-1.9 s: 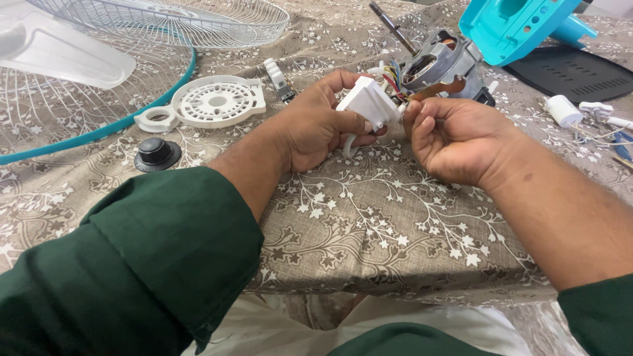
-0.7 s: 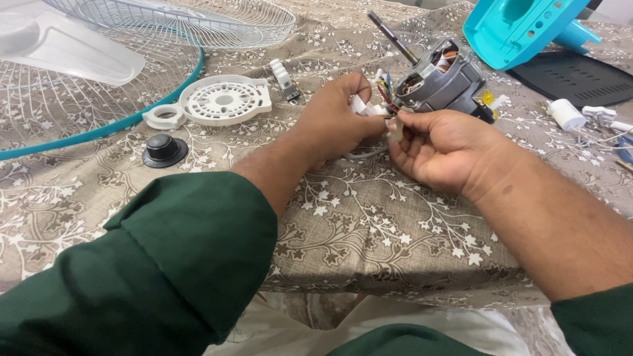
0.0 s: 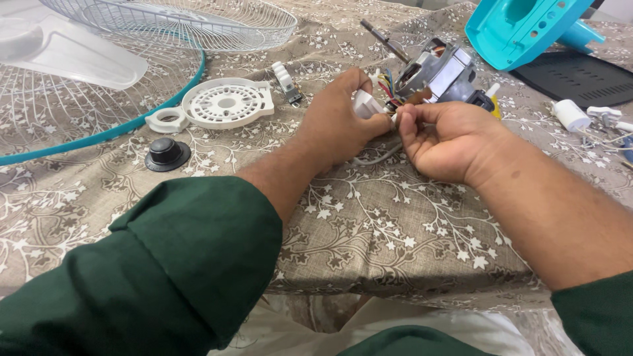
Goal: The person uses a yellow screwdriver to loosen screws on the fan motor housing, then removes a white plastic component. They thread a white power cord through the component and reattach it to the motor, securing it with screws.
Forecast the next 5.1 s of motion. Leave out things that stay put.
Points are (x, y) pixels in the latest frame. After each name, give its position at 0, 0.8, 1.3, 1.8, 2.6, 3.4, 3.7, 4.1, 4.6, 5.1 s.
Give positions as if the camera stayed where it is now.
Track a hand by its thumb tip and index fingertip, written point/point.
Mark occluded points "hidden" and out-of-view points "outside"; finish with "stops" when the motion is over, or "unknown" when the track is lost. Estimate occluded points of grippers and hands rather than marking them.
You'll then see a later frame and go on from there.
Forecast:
grey fan motor with white bracket and cord: (433, 75) (385, 72) (389, 67) (390, 70) (386, 71) (386, 63) (386, 58) (389, 56) (389, 61) (388, 63)
bent brass link strip: (417, 98) (402, 132) (427, 92) (408, 95) (409, 100) (426, 90) (425, 81) (415, 70) (415, 77) (412, 79)
left hand: (386, 121)/(364, 99) (362, 84)/(354, 89) (342, 69)/(361, 81) (362, 95)/(352, 60) (342, 65)/(322, 100) (397, 72)/(337, 52) (379, 47)/(337, 88) (373, 38)/(339, 84) (375, 46)/(338, 85) (375, 48)/(338, 87)
right hand: (415, 105)/(408, 108) (424, 108)/(418, 113) (471, 60)/(465, 63) (442, 83)/(443, 84) (439, 84)/(439, 86) (448, 75)/(448, 77) (446, 70)/(447, 69) (434, 55)/(436, 55) (430, 69)/(435, 64) (428, 72)/(429, 69)

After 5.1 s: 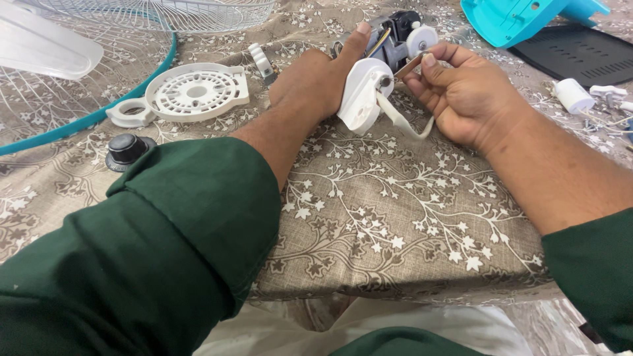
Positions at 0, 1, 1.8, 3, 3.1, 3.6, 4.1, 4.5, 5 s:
bent brass link strip: (408, 66) (411, 69) (414, 71) (418, 76) stops
yellow screwdriver: hidden hidden hidden hidden hidden (499, 75) (469, 76) (459, 89) (455, 89)
right hand: (426, 59)/(427, 54) (427, 53)/(422, 42) (428, 57)/(422, 41) (452, 36)/(458, 37) (479, 25)/(482, 39) (493, 86)/(497, 94) (475, 95)/(466, 109) (465, 104)/(459, 96) (461, 103)/(455, 103)

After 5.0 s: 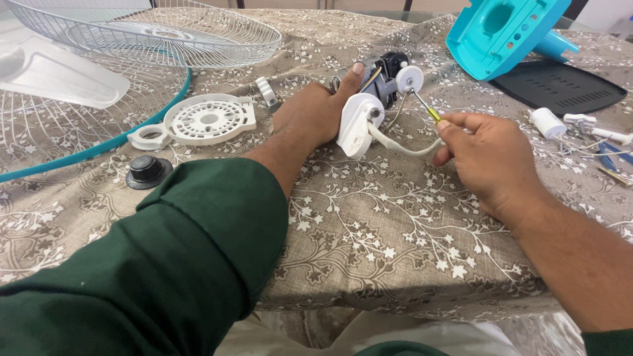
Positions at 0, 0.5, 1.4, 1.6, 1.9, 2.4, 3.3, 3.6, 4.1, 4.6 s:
yellow screwdriver: (435, 116) (437, 118) (439, 122) (439, 121) (441, 126) (444, 130) (444, 131) (439, 126) stops
left hand: (362, 72)/(326, 110) (363, 72)/(327, 111) (367, 77)/(331, 116) (368, 78)/(331, 115) (369, 79)/(331, 114) (373, 81)/(333, 111) (375, 85)/(332, 115) (372, 82)/(331, 112) (377, 86)/(332, 114) (375, 87)/(332, 113)
right hand: (441, 128)/(436, 128) (445, 126)/(448, 144) (445, 123)/(447, 142) (441, 123)/(452, 131) (447, 123)/(451, 142) (448, 124)/(453, 138) (446, 124)/(448, 138) (447, 123)/(439, 143) stops

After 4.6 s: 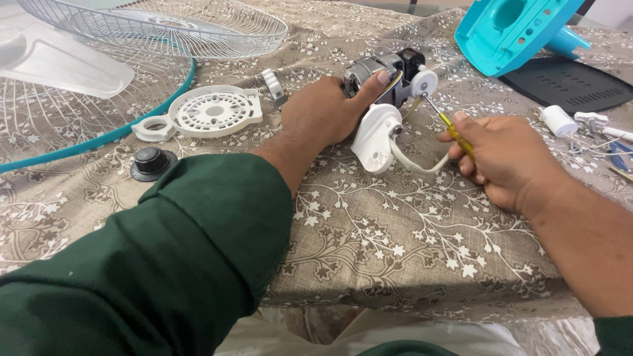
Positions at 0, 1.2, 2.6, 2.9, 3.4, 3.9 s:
yellow screwdriver: (450, 125) (449, 127) (444, 123) (445, 119) (445, 116) (484, 104)
left hand: (386, 82)/(340, 107) (389, 83)/(339, 109) (389, 89)/(339, 111) (389, 87)/(340, 110) (388, 82)/(341, 109) (377, 67)/(335, 105)
right hand: (457, 118)/(448, 140) (454, 117)/(442, 139) (441, 126)/(445, 137) (445, 123)/(452, 142) (451, 108)/(438, 119) (488, 109)/(487, 96)

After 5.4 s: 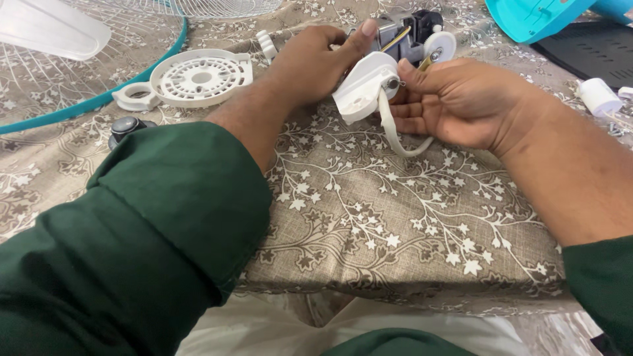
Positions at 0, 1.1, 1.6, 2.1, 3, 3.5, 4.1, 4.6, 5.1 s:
grey fan motor with white bracket and cord: (391, 44) (381, 35) (381, 34) (383, 36) (384, 37) (377, 54) (392, 45) (396, 38) (382, 39)
bent brass link strip: (421, 68) (414, 49) (410, 44) (410, 44) (420, 46) (404, 81) (412, 68) (419, 61) (411, 60)
left hand: (376, 30)/(349, 49) (359, 30)/(362, 34) outside/(369, 48) outside/(367, 45) (356, 6)/(360, 48) (355, 71)/(330, 74) (364, 13)/(365, 25) (376, 74)/(393, 40) (366, 57)/(368, 38)
right hand: (401, 60)/(381, 82) (403, 62)/(400, 67) (409, 62)/(403, 60) (419, 51)/(405, 50) (416, 50)/(404, 57) (392, 92)/(391, 97) (402, 70)/(388, 74) (407, 64)/(387, 72) (401, 72)/(391, 63)

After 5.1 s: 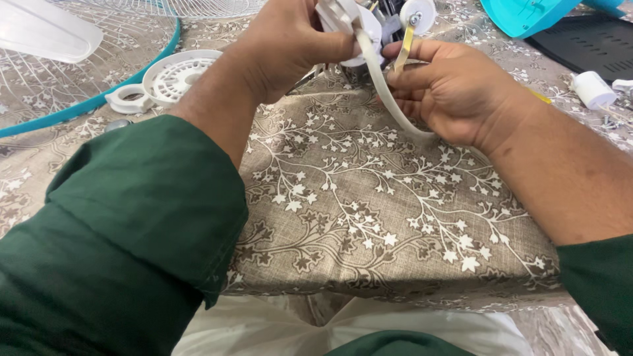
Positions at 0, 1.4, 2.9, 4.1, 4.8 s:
grey fan motor with white bracket and cord: (374, 32) (372, 32) (373, 48) (366, 40) (365, 41)
bent brass link strip: (404, 52) (386, 52) (385, 84) stops
left hand: (357, 51)/(359, 31) (355, 23)/(351, 36) (352, 31)/(353, 29) (334, 26)/(347, 3) (334, 25)/(337, 27)
right hand: (395, 65)/(384, 56) (388, 59)/(381, 52) (406, 86)/(424, 29) (399, 64)/(428, 36) (401, 65)/(428, 34)

